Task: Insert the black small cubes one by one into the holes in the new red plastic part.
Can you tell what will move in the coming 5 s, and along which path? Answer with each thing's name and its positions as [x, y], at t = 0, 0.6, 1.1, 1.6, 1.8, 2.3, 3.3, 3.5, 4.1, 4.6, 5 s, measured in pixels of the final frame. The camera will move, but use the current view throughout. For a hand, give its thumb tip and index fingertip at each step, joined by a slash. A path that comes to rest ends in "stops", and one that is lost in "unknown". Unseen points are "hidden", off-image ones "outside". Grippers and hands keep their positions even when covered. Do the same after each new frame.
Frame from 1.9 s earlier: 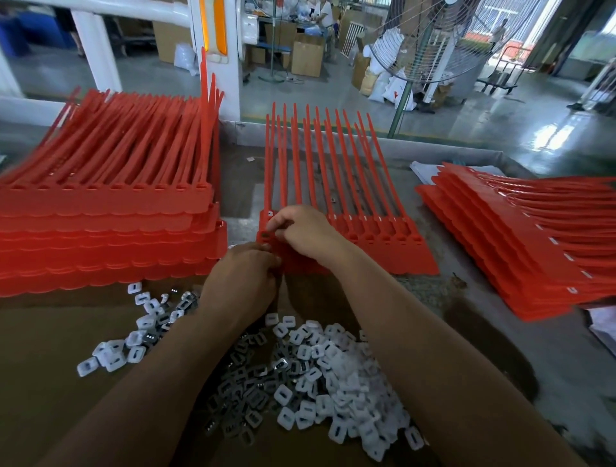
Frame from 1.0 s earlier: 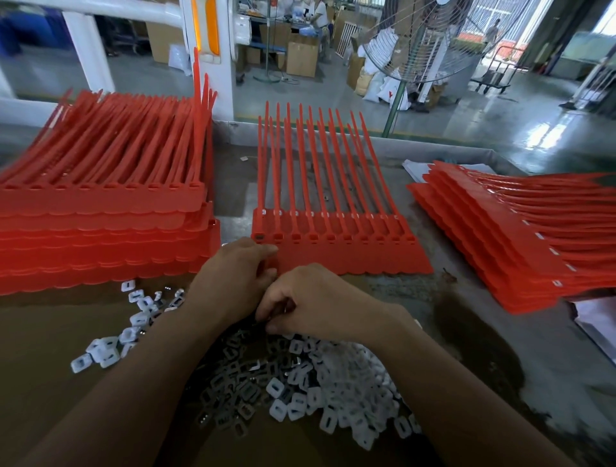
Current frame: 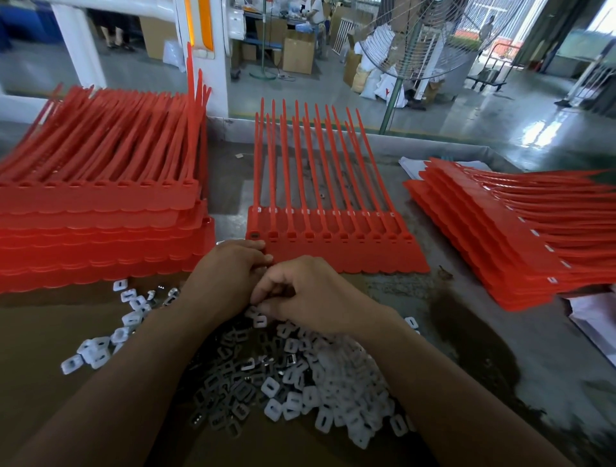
small dark metal insert: [256, 306] [284, 227] [272, 230] stops
small dark metal insert: hidden hidden hidden hidden hidden hidden hidden [245, 317] [303, 244] [291, 231] [291, 234]
right hand: [255, 307]/[249, 302] [283, 225]/[277, 223] [272, 225]/[266, 229] [274, 227]/[264, 234] [276, 226]/[272, 234] [276, 226]/[272, 228] [236, 330]/[231, 324] [243, 316]/[239, 313] [300, 240]/[295, 236] [289, 227]/[283, 232] [293, 229]/[283, 232]

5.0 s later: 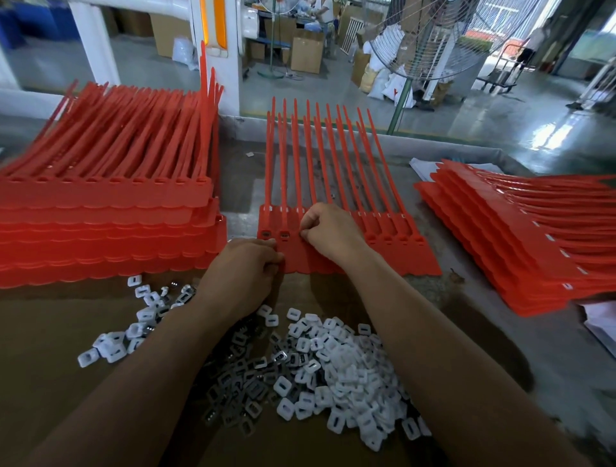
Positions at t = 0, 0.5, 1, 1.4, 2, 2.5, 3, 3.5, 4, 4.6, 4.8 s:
small dark metal insert: hidden hidden hidden hidden hidden [276, 260] [319, 236] stops
right hand: [304, 229]/[294, 232] [300, 230]/[302, 219] [293, 246]/[285, 240] [255, 333]/[241, 308] [235, 328]/[238, 330] [274, 261]/[275, 276] [319, 236]/[314, 232] [319, 232]/[310, 231] [316, 237]/[310, 227] [317, 234]/[314, 222] [299, 255]/[292, 247]

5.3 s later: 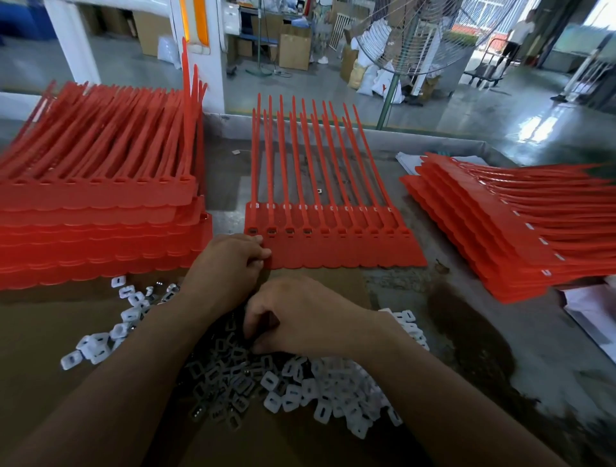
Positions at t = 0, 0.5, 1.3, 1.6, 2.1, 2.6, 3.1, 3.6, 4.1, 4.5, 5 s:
small dark metal insert: hidden hidden [263, 290] [318, 245] [333, 224] [324, 228] stops
small dark metal insert: hidden hidden hidden hidden hidden hidden hidden hidden hidden [253, 349] [263, 311]
right hand: [246, 342]/[237, 330] [248, 341]/[235, 328] [262, 288]/[258, 292] [313, 246]/[311, 241] [333, 221]/[328, 224] [327, 223]/[319, 231] [325, 225]/[320, 225] [329, 225]/[321, 221] [273, 293]/[265, 287] [249, 348]/[241, 336] [264, 306]/[266, 309]

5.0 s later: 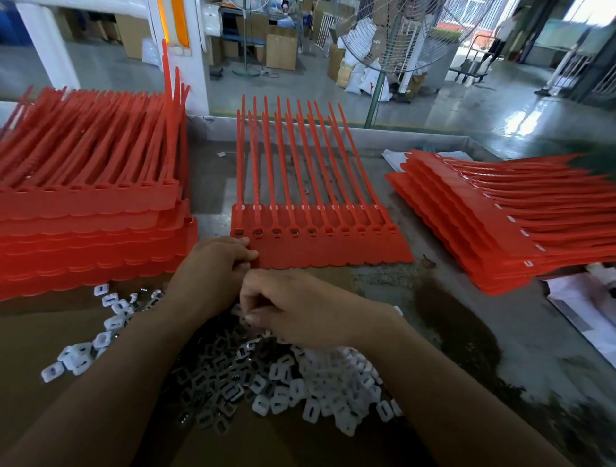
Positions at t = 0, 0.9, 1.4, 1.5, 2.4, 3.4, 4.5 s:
small dark metal insert: [245, 319] [333, 224] [327, 229] [326, 230] hidden [326, 232] [326, 232]
small dark metal insert: hidden hidden hidden hidden hidden [226, 343] [324, 238]
right hand: [246, 313]/[248, 316] [332, 223]/[330, 220] [327, 227]/[322, 229] [326, 228]/[322, 230] [291, 236]/[289, 237] [228, 336]/[222, 335] [320, 236]/[320, 237]

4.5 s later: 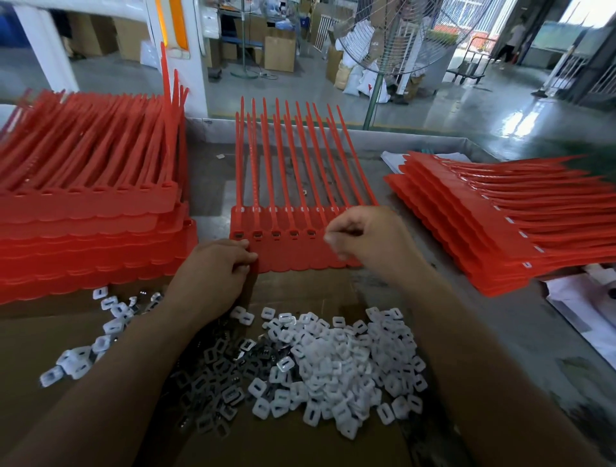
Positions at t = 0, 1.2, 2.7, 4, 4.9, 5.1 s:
small dark metal insert: [327, 237] [345, 231] stops
small dark metal insert: hidden hidden hidden [246, 328] [383, 224] [374, 220]
right hand: [323, 236]/[323, 237] [345, 227]/[345, 223] [251, 354]/[235, 332] [243, 316]/[244, 319] [386, 224]/[380, 220] [375, 220]/[368, 219]

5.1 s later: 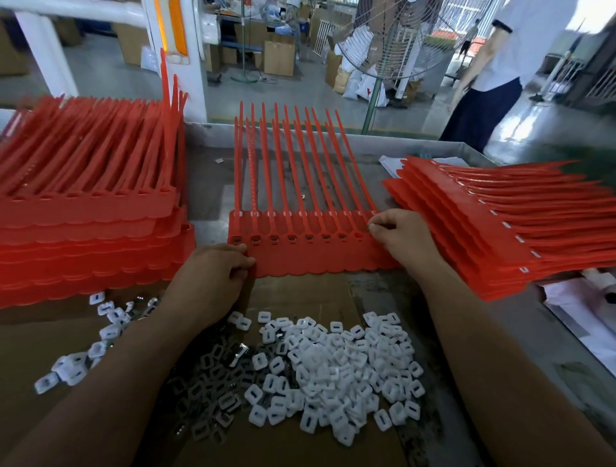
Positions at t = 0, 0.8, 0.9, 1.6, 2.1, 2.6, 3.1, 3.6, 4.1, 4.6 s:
small dark metal insert: [370, 225] [358, 235] stops
small dark metal insert: hidden hidden hidden hidden hidden [222, 345] [352, 230] [372, 231] stops
left hand: [241, 258]/[255, 246] [241, 259]/[253, 245] [241, 259]/[253, 245] [240, 260]/[252, 246] [237, 265]/[249, 252] [236, 272]/[246, 256] [239, 263]/[251, 250] [244, 259]/[252, 247] stops
right hand: [370, 225]/[364, 224] [356, 233]/[356, 227] [356, 234]/[356, 226] [298, 242]/[292, 242] [214, 377]/[203, 350] [226, 336]/[214, 333] [350, 229]/[346, 225] [376, 229]/[367, 230] [370, 233]/[368, 228] [375, 229]/[369, 225]

